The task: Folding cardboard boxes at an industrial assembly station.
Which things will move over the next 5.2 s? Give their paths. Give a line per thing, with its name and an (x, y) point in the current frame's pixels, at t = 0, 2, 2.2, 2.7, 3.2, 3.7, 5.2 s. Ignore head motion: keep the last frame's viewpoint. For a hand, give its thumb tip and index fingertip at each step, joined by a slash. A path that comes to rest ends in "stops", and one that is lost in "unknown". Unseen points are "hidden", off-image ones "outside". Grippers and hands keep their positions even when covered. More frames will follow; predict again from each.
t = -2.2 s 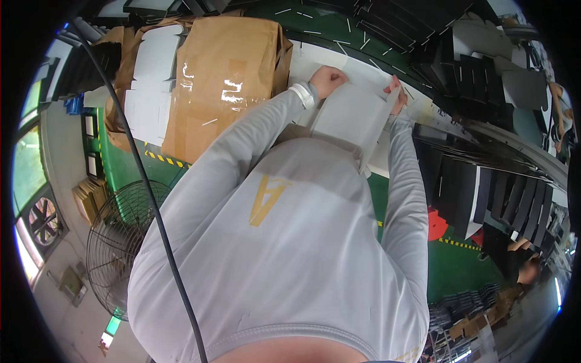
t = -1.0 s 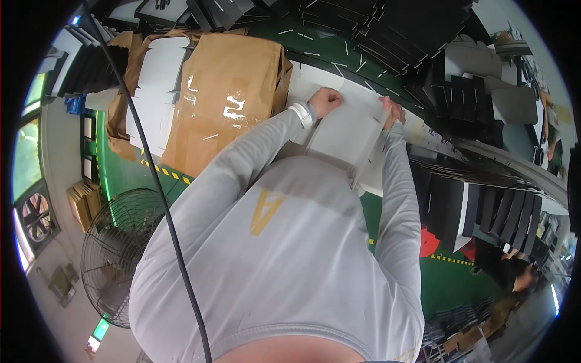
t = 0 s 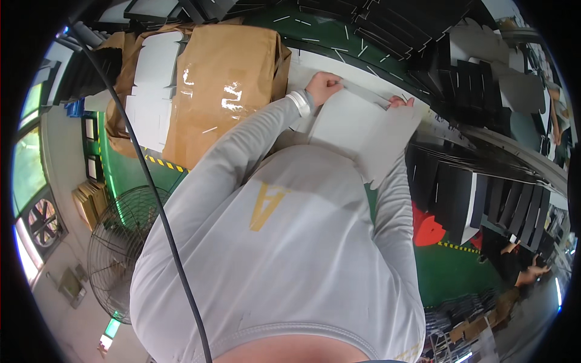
black and white cardboard box: (352, 125) (332, 117) (335, 119) (340, 121) (342, 123) (339, 118) (348, 105)
left hand: (342, 88)/(338, 87) (335, 91)/(336, 88) (338, 92)/(335, 89) (349, 95)/(348, 93) (361, 105)/(364, 100) (350, 94)/(346, 91) (307, 85)/(317, 84)
right hand: (411, 100)/(395, 110) (375, 99)/(371, 93) (380, 97)/(375, 93) (381, 96)/(378, 92) (380, 96)/(377, 91) (381, 95)/(377, 90) (345, 137)/(359, 123)

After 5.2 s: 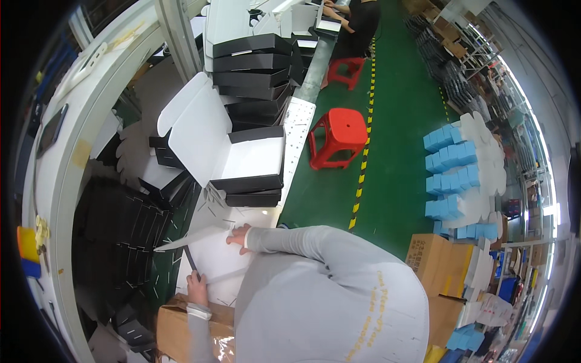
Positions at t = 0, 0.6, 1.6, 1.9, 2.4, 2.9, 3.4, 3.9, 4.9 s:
black and white cardboard box: (216, 252) (214, 253) (212, 265) (218, 257) (222, 262) (225, 267) (226, 266) (227, 265) (231, 260)
left hand: (203, 284)/(202, 277) (211, 292)/(211, 292) (180, 266)/(183, 264) (202, 260)/(202, 255) (204, 260)/(212, 255) (209, 259)/(209, 255) (211, 260)/(210, 255) (210, 263)/(211, 255) (201, 233)/(199, 226)
right hand: (244, 253)/(230, 243) (234, 246)/(229, 241) (236, 235)/(228, 219) (232, 227)/(228, 220) (230, 231)/(220, 222) (235, 243)/(221, 241) (232, 246)/(220, 241) (230, 240)/(222, 239) (236, 233)/(229, 231)

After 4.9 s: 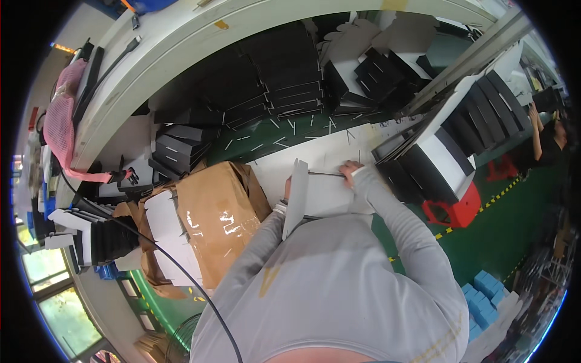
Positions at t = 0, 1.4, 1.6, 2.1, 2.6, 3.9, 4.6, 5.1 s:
black and white cardboard box: (322, 192) (427, 161) stops
black and white cardboard box: (171, 238) (167, 241) (165, 236) (188, 203) (315, 167) (310, 175) (322, 177) (321, 185)
left hand: (316, 148)/(320, 141) (179, 215)/(164, 217) (178, 215)/(167, 217) (212, 211)/(201, 200) (274, 172)/(261, 157) (292, 182)/(275, 173) (296, 165)/(294, 157) (299, 166)/(300, 164)
right hand: (344, 179)/(340, 171) (490, 166)/(490, 158) (464, 166)/(465, 156) (324, 210)/(317, 187) (348, 180)/(352, 169) (344, 194)/(337, 174) (341, 149)/(336, 143) (340, 149)/(333, 153)

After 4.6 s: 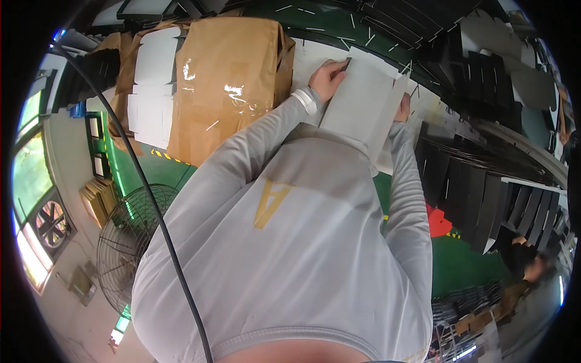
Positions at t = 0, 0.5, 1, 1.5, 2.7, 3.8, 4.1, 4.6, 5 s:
black and white cardboard box: (361, 104) (355, 111) (353, 109) (352, 107) (346, 102) (351, 111) stops
left hand: (343, 74)/(346, 65) (347, 77)/(348, 75) (347, 75)/(348, 75) (345, 74)/(360, 49) (336, 71)/(345, 50) (337, 83)/(345, 79) (345, 90)/(348, 79) (349, 85)/(349, 83) (338, 82)/(340, 79)
right hand: (395, 93)/(394, 84) (397, 94)/(386, 91) (395, 94)/(384, 91) (396, 93)/(384, 91) (387, 82)/(377, 82) (399, 75)/(385, 73) (402, 68)/(380, 83) (393, 67)/(378, 81) (393, 66)/(378, 80)

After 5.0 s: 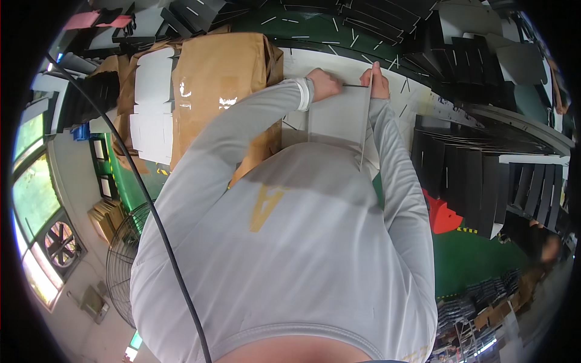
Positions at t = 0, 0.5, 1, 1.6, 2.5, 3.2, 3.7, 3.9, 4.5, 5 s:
black and white cardboard box: (340, 114) (339, 113) (341, 115) (347, 62) (336, 100) (343, 116) (343, 114) (346, 112) (339, 120) (339, 121)
left hand: (328, 87)/(330, 84) (323, 86)/(323, 83) (348, 89)/(349, 86) (308, 57)/(299, 62) (329, 48)/(329, 50) (336, 77)/(344, 83) (334, 78)/(342, 83) (333, 77)/(341, 76) (332, 86)/(338, 93) (328, 83)/(334, 90)
right hand: (379, 64)/(366, 80) (379, 64)/(368, 83) (379, 65)/(367, 78) (369, 118)/(365, 128) (364, 115)/(375, 97) (373, 116)/(376, 110) (374, 113)/(380, 93) (376, 112)/(378, 90) (359, 113)/(362, 105) (368, 117)/(366, 109)

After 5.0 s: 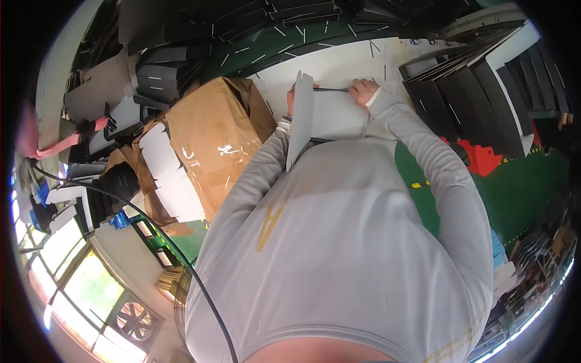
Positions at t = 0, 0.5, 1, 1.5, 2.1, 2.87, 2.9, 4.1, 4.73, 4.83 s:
black and white cardboard box: (332, 113) (325, 115) (324, 111) (317, 108) (539, 111) (470, 102) stops
flat white cardboard box blank: (170, 174) (170, 174) (170, 174) (170, 174) (170, 174) (169, 179) (169, 178) (190, 135) (339, 84) (335, 84)
left hand: (304, 86)/(314, 88) (307, 91)/(315, 90) (285, 75)/(295, 72) (285, 68)/(295, 65) (293, 78)/(302, 79) (177, 150)/(162, 156) (179, 150)/(164, 155) (219, 144)/(205, 132) (340, 110)/(345, 92) (339, 111)/(346, 94)
right hand: (357, 96)/(352, 90) (330, 93)/(329, 88) (327, 91)/(324, 86) (374, 98)/(375, 89) (550, 144)/(547, 137) (472, 104)/(468, 98) (465, 103)/(462, 96) (336, 132)/(329, 109) (374, 100)/(378, 91) (359, 128)/(365, 112)

